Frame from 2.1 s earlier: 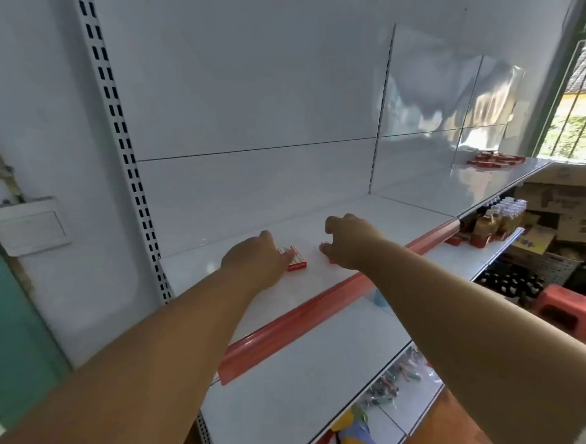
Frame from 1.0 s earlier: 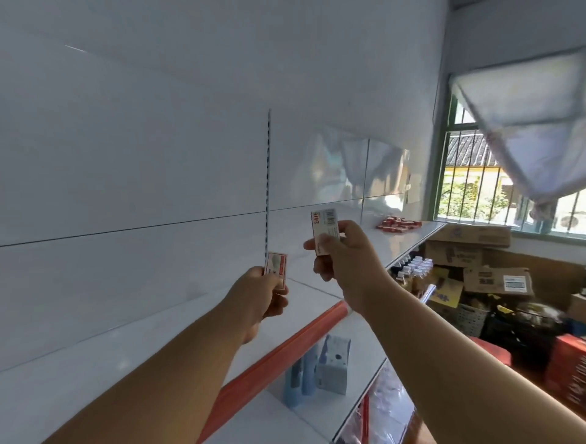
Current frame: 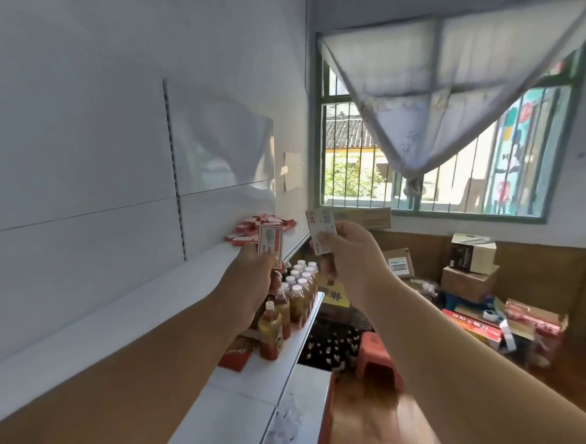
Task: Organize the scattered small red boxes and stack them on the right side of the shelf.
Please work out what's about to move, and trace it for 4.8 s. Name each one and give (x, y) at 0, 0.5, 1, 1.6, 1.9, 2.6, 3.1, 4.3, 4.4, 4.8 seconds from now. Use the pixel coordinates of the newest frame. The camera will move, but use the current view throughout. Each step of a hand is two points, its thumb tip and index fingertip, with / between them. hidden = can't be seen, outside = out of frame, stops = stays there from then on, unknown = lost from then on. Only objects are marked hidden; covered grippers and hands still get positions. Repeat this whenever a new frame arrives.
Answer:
small red staple box: (270, 245) (281, 215) (275, 209) (270, 218) (272, 218) hidden hidden hidden hidden (270, 217)
small red staple box: (321, 231) (307, 204) (286, 202) (268, 221) (270, 220) stops
white and red box: hidden hidden hidden hidden hidden (259, 227) (263, 221) (259, 210) (257, 210) (234, 227)
small red staple box: hidden hidden hidden hidden hidden hidden hidden (245, 213) (244, 214) (236, 222)
left hand: (268, 258)/(271, 246) (284, 220)/(284, 217) (275, 208)/(276, 214) (270, 217)/(270, 219) (269, 215)/(268, 215) (241, 238)/(229, 237) (240, 237)/(238, 225) (238, 225)/(231, 220) (235, 224)/(229, 220) (203, 243)/(202, 246)
right hand: (321, 234)/(312, 231) (309, 203)/(306, 203) (292, 200)/(291, 199) (277, 211)/(282, 213) (275, 208)/(273, 208) (264, 233)/(255, 231) (255, 221)/(251, 224) (249, 213)/(247, 211) (248, 215)/(247, 212) (241, 221)/(241, 219)

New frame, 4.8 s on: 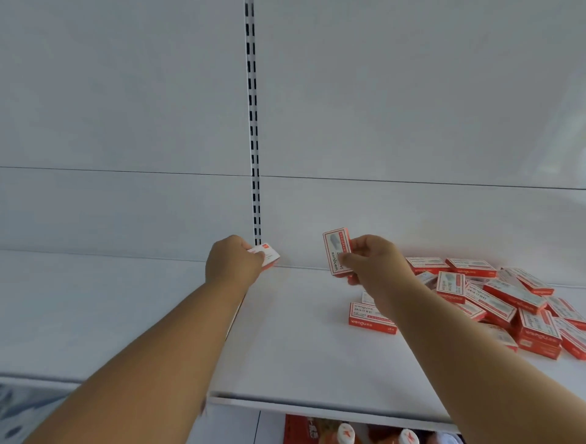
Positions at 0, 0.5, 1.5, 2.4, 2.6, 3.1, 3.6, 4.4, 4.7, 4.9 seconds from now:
small red staple box: (515, 296) (515, 296) (515, 296) (504, 299) (507, 297) (555, 248) outside outside outside outside
white and red box: (265, 255) hidden hidden (325, 281) (325, 281) (325, 281) hidden hidden hidden hidden
small red staple box: (338, 252) (336, 248) (571, 297) hidden hidden hidden (569, 300) stops
small red staple box: hidden hidden hidden (536, 278) (561, 261) outside outside outside outside outside
left hand: (255, 255)/(252, 257) (252, 255)/(240, 251) (543, 283)/(535, 282) (514, 288)/(521, 283) (518, 291)/(524, 284) (555, 243)/(556, 224) outside outside outside outside
right hand: (339, 255)/(341, 250) (334, 254)/(337, 248) outside (539, 286)/(535, 286) (559, 277)/(544, 273) outside outside outside outside outside

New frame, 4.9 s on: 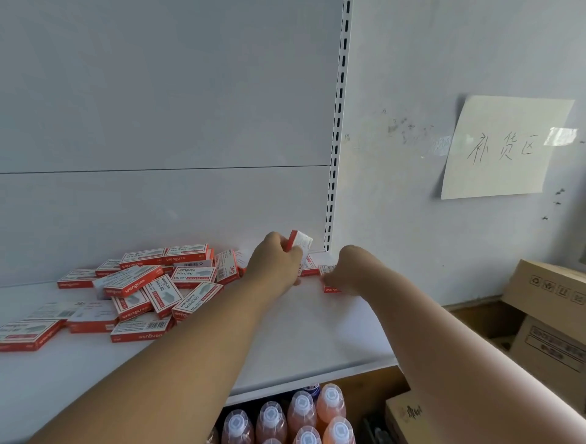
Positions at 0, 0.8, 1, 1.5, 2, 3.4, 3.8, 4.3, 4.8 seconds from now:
small red staple box: (299, 245) (285, 253) (288, 250) (306, 268) (302, 284) hidden (305, 288) stops
small red staple box: (328, 278) (342, 239) (338, 240) (337, 236) (329, 270) (327, 279) stops
small red staple box: hidden hidden hidden hidden hidden (242, 307) (252, 236) (293, 233) (305, 256)
small red staple box: hidden hidden hidden hidden hidden (264, 278) (284, 225) (326, 217) (320, 254)
left hand: (294, 247)/(294, 247) (277, 252)/(289, 242) (282, 253)/(284, 240) (299, 261)/(300, 259) (290, 270)/(283, 257) (245, 324)/(245, 271) (259, 261)/(252, 207) (305, 252)/(291, 202) (311, 267)/(304, 245)
right hand: (331, 278)/(343, 275) (346, 226)/(321, 242) (335, 237)/(324, 243) (325, 248)/(334, 257) (336, 269)/(338, 279) (257, 292)/(276, 268) (289, 230)/(291, 235) (322, 228)/(330, 206) (325, 246)/(322, 249)

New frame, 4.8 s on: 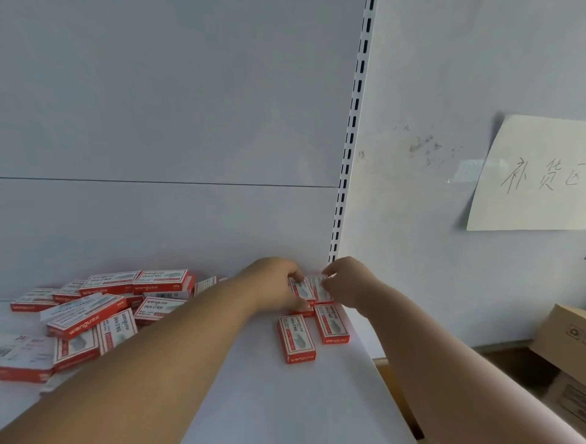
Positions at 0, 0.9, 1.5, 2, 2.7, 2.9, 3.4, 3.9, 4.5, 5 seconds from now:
small red staple box: (87, 315) (87, 315) (87, 315) (66, 296) (76, 265) (172, 261) (322, 285) hidden hidden hidden
white and red box: (60, 314) (72, 308) (80, 303) (65, 295) (61, 271) (106, 276) (280, 279) (248, 282) outside outside
left hand: (307, 306)/(303, 277) (116, 306)/(132, 281) (84, 305)/(84, 293) (70, 307)/(75, 275) (45, 272)/(59, 264) (98, 273)/(88, 259) (276, 276)/(267, 268) (242, 281)/(238, 273) outside outside
right hand: (327, 279)/(324, 281) (156, 274)/(150, 262) (103, 305)/(132, 287) (97, 285)/(88, 280) (106, 275)/(100, 250) (193, 267)/(185, 256) (334, 285)/(334, 291) (288, 262)/(289, 254) outside outside

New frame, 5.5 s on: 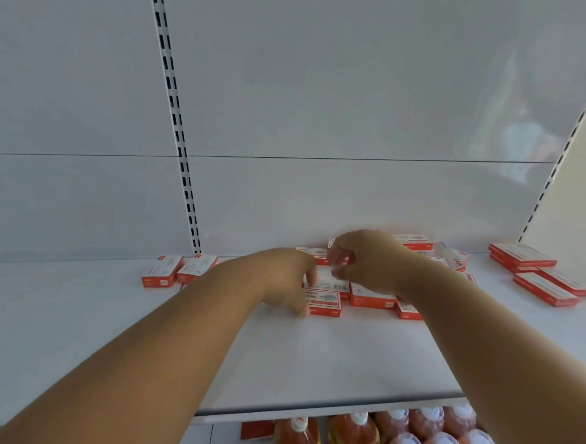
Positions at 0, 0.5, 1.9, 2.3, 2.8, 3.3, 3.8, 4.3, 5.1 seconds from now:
small red staple box: (321, 302) (305, 278) (296, 221) (446, 223) (551, 272) (551, 280) stops
small red staple box: (331, 282) (334, 283) (335, 224) (498, 214) (568, 273) (571, 275) stops
small red staple box: (402, 284) (402, 284) (402, 284) (402, 284) (402, 284) (402, 284) (402, 284) (401, 274) (399, 236)
small red staple box: (424, 278) (424, 278) (424, 278) (424, 278) (424, 278) (424, 278) (424, 278) (419, 270) (457, 232)
left hand: (310, 311)/(315, 282) (296, 296)/(296, 273) (299, 235)/(297, 226) (444, 233)/(444, 222) (549, 279)/(547, 276) (556, 265)/(529, 258) (413, 268)/(419, 256) (402, 273)/(399, 248) (402, 239)/(396, 229)
right hand: (333, 268)/(328, 261) (336, 288)/(327, 270) (337, 221)/(329, 210) (501, 226)/(498, 214) (579, 276)/(578, 267) (558, 259)/(552, 248) (446, 263)/(436, 249) (427, 288)/(409, 264) (459, 241)/(452, 229)

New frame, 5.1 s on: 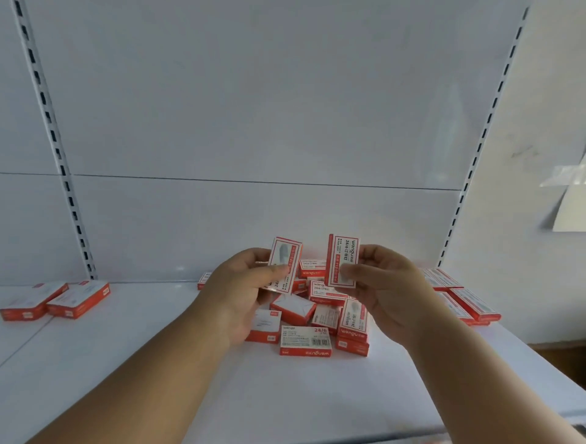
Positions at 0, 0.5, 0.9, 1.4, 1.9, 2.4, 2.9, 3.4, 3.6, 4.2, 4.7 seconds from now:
small red staple box: (283, 265) (435, 262) (425, 273) stops
small red staple box: (342, 261) (461, 254) (445, 275) stops
small red staple box: (289, 266) (289, 266) (289, 266) (289, 266) (289, 266) (281, 251) (275, 242) (389, 255) (455, 283) (455, 303) hidden
small red staple box: (316, 267) (316, 267) (316, 267) (316, 267) (316, 267) (320, 248) (319, 238) (436, 234) (485, 269) (481, 299) (481, 299)
left hand: (287, 267)/(286, 257) (433, 264)/(426, 264) (424, 266)/(415, 272) (405, 262)/(391, 267) (281, 256)/(285, 250) (279, 263)/(278, 233) (269, 239)/(272, 228) (382, 260)/(379, 254) (447, 283)/(435, 270) (446, 288)/(433, 273) (297, 285)/(300, 272)
right hand: (342, 271)/(340, 257) (462, 253)/(464, 254) (449, 268)/(452, 273) (429, 253)/(436, 255) (323, 256)/(317, 248) (312, 258)/(316, 239) (318, 243)/(314, 238) (435, 237)/(456, 243) (478, 267)/(498, 274) (474, 276)/(496, 278) (335, 254)/(339, 249)

